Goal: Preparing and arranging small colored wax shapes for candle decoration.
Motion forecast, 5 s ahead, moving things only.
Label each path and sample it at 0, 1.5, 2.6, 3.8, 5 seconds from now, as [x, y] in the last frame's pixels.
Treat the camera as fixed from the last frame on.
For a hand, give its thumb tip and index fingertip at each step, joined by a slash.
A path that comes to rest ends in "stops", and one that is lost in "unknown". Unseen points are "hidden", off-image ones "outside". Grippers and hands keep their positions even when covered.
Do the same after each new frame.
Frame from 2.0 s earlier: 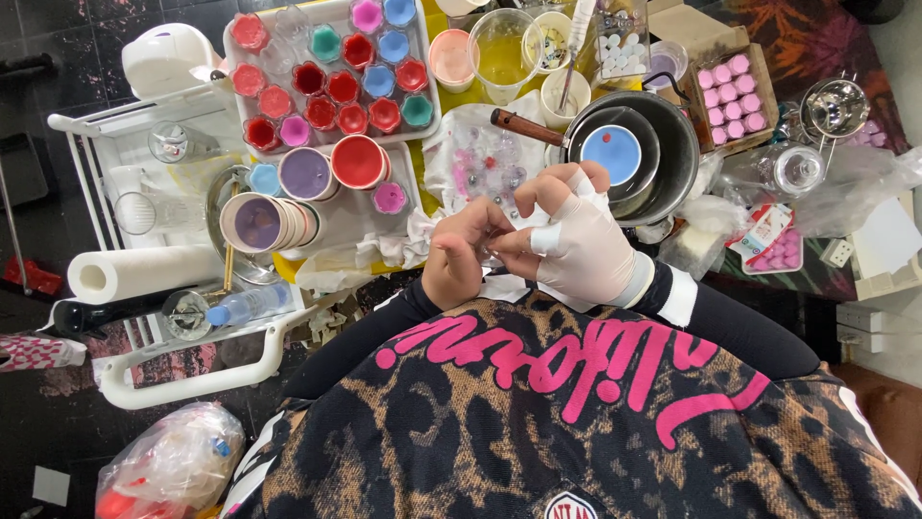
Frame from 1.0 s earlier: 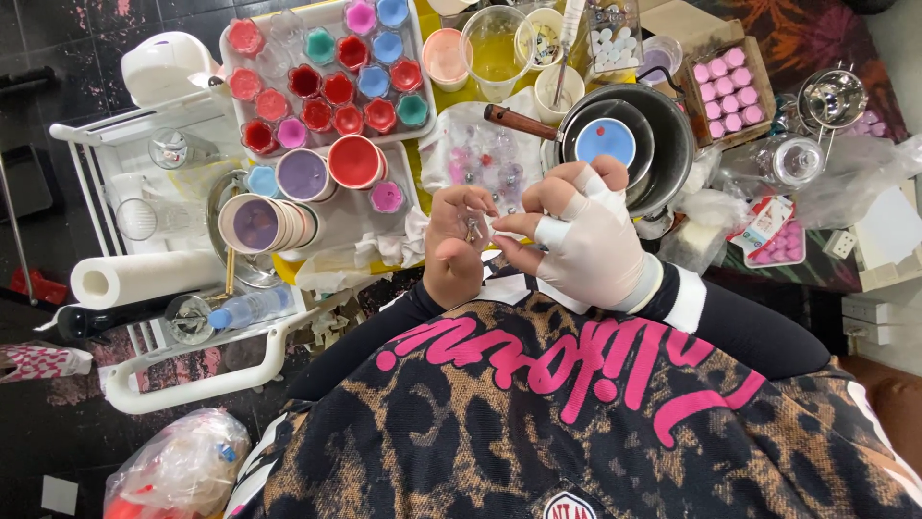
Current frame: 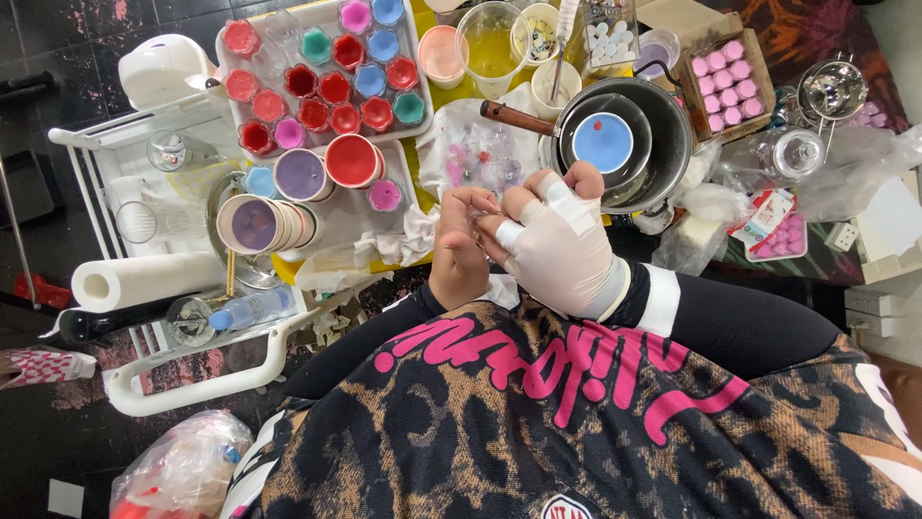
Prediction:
small clear plastic mold with metal wick tab: [477, 225] [476, 231] [478, 161] hidden hidden
left hand: [449, 247]/[486, 203] [424, 225]/[479, 206] [486, 178]/[483, 171] [472, 151]/[466, 152] [460, 197]/[456, 206]
right hand: [493, 239]/[492, 227] [481, 259]/[486, 215] [550, 248]/[552, 201] [509, 248]/[499, 210] [506, 190]/[485, 154]

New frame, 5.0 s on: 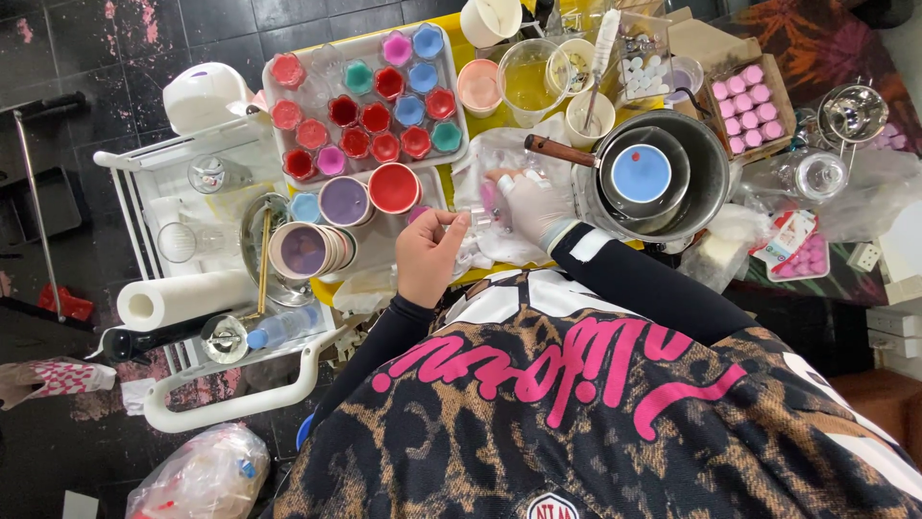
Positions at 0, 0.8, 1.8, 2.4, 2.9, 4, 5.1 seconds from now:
small clear plastic mold: [488, 215] [477, 212] [463, 278] [450, 285] [451, 286] [505, 265] [481, 263]
left hand: [463, 218]/[460, 227] [435, 205]/[461, 209] [445, 233]/[474, 259] [426, 246]/[458, 268] [429, 248]/[460, 268] [509, 231]/[524, 251] [473, 231]/[484, 244]
right hand: [511, 212]/[491, 177] [498, 232]/[488, 203] [583, 87]/[588, 82] [566, 77]/[565, 75] [556, 85]/[556, 65] [533, 265]/[540, 244] [495, 254]/[493, 242]

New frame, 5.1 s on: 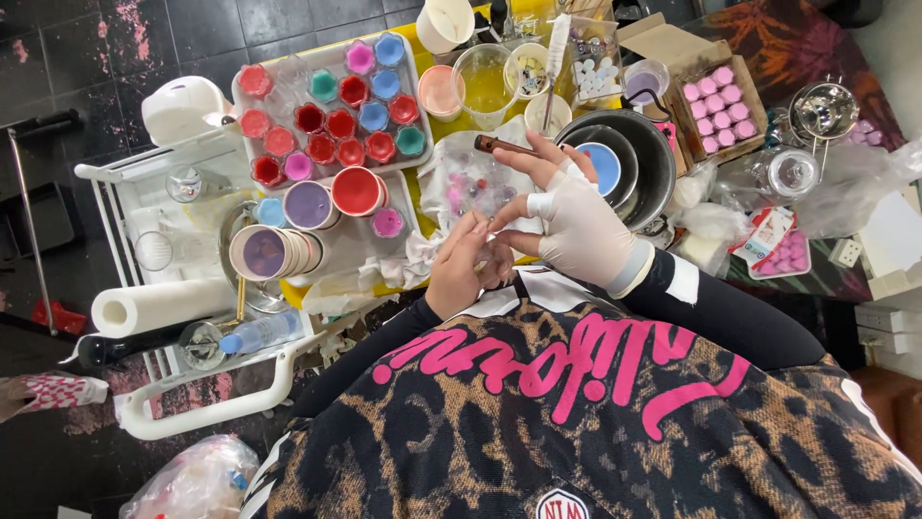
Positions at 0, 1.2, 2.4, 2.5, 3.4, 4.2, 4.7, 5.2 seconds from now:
small clear plastic mold: [487, 257] hidden [477, 238] [480, 236] [485, 234] [490, 246] hidden hidden
small yellow adhesive dot sheet: [490, 236] [501, 230] [486, 252] [488, 250] [495, 250] [493, 262] hidden hidden
left hand: [478, 226]/[489, 238] [489, 223]/[501, 235] [456, 206]/[488, 220] [457, 206]/[492, 218] [456, 202]/[502, 216] [458, 204]/[505, 233] [453, 208]/[507, 239] [456, 207]/[511, 244]
right hand: [503, 246]/[501, 234] [513, 231]/[518, 221] [514, 266]/[519, 255] [511, 270]/[510, 257] [517, 257]/[514, 247] [518, 258]/[524, 242] [502, 255]/[502, 246] [500, 245]/[495, 236]

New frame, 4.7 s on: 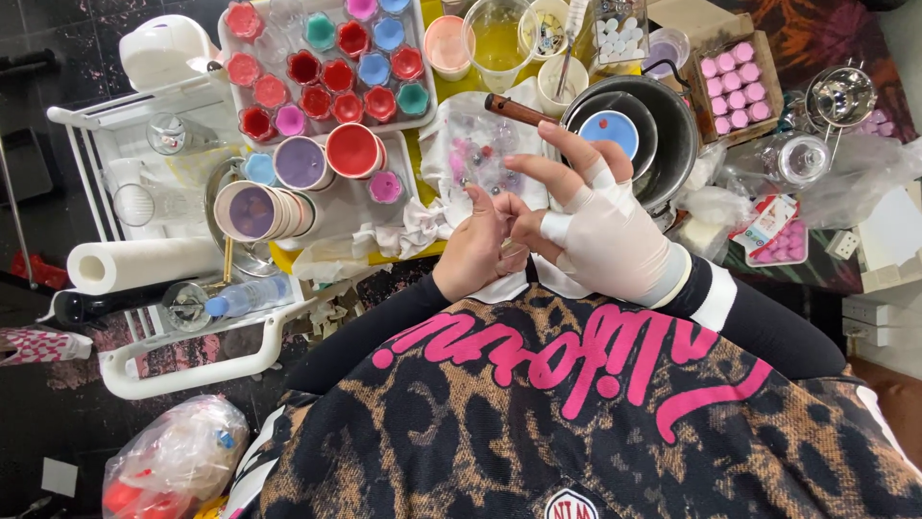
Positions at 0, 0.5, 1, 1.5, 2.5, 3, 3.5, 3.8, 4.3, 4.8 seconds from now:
left hand: [470, 185]/[523, 221] [472, 184]/[528, 226] [475, 184]/[527, 228] [469, 183]/[521, 222] [473, 184]/[522, 222] [472, 183]/[522, 223] [475, 185]/[525, 225] [478, 184]/[526, 225] [467, 181]/[518, 215] [458, 182]/[510, 199]

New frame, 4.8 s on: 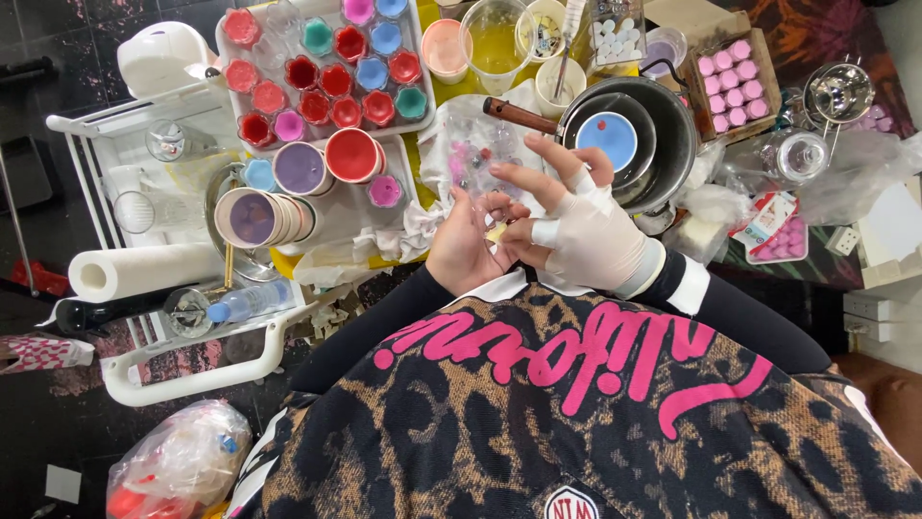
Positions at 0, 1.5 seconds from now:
right hand: [512, 244]/[512, 237] [524, 237]/[528, 222]

